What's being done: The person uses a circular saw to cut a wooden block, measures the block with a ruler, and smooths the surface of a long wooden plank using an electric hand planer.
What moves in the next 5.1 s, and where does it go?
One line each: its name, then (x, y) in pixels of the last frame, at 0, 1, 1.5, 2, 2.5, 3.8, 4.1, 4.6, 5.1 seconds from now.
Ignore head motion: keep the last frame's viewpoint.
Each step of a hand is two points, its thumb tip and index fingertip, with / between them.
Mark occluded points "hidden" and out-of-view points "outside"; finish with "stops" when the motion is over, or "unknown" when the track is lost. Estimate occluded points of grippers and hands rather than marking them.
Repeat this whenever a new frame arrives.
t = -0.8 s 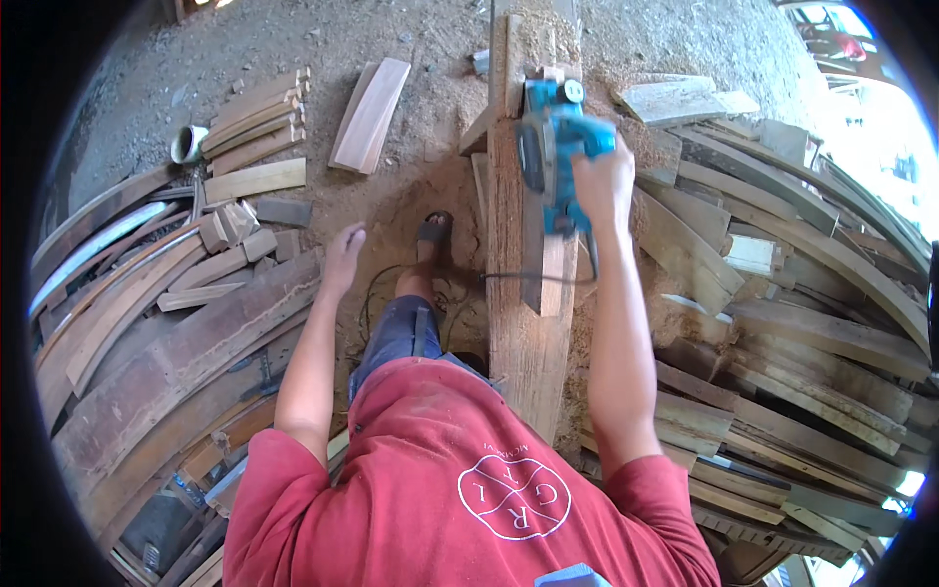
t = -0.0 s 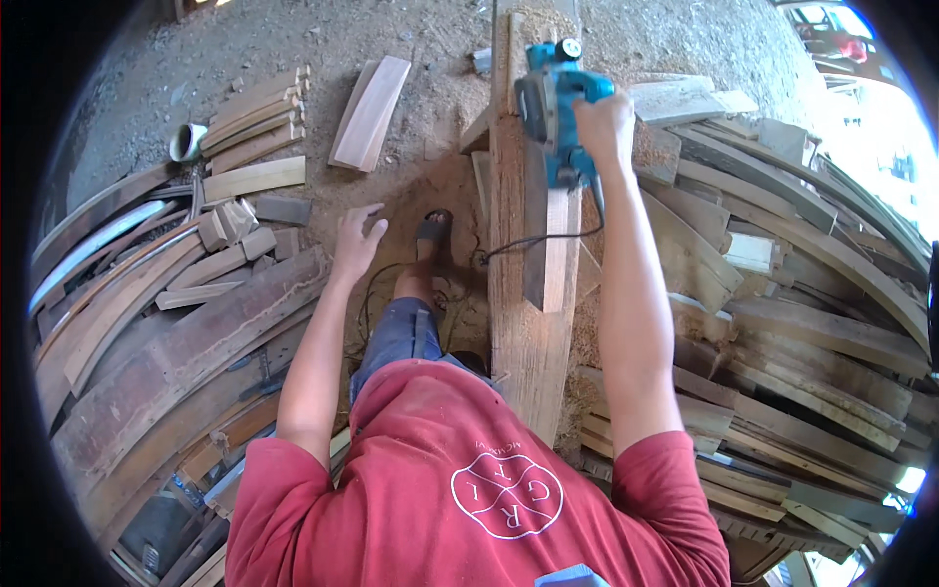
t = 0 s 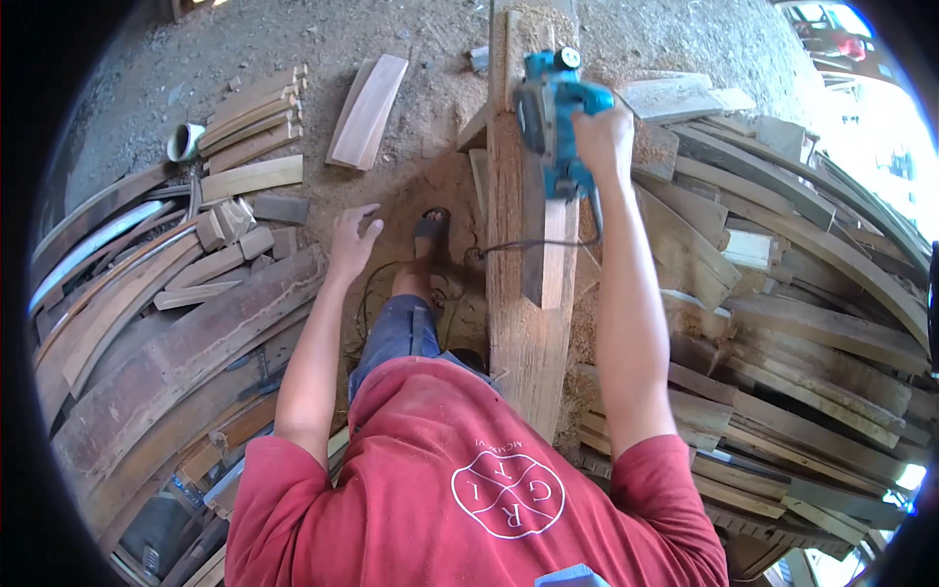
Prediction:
teal electric hand planer: (558, 122) (561, 180) (567, 79) (552, 351) (550, 390) (541, 355) stops
long squared wooden block: (546, 227) (546, 227) (546, 227) (546, 227) (546, 227) (601, 214) (595, 207) (602, 195) (605, 187)
left hand: (379, 225)/(372, 208) (356, 281)/(350, 271) (363, 260)/(359, 247) (411, 250)/(413, 235) (553, 277)/(539, 218) (589, 171)/(548, 110) (563, 160)/(546, 125) (509, 157)/(533, 108) (510, 156)/(532, 105)
right hand: (579, 113)/(588, 108) (586, 189)/(591, 173) (588, 63)/(595, 73) (566, 372)/(580, 361) (547, 403)/(558, 402) (540, 368)/(550, 360) stops

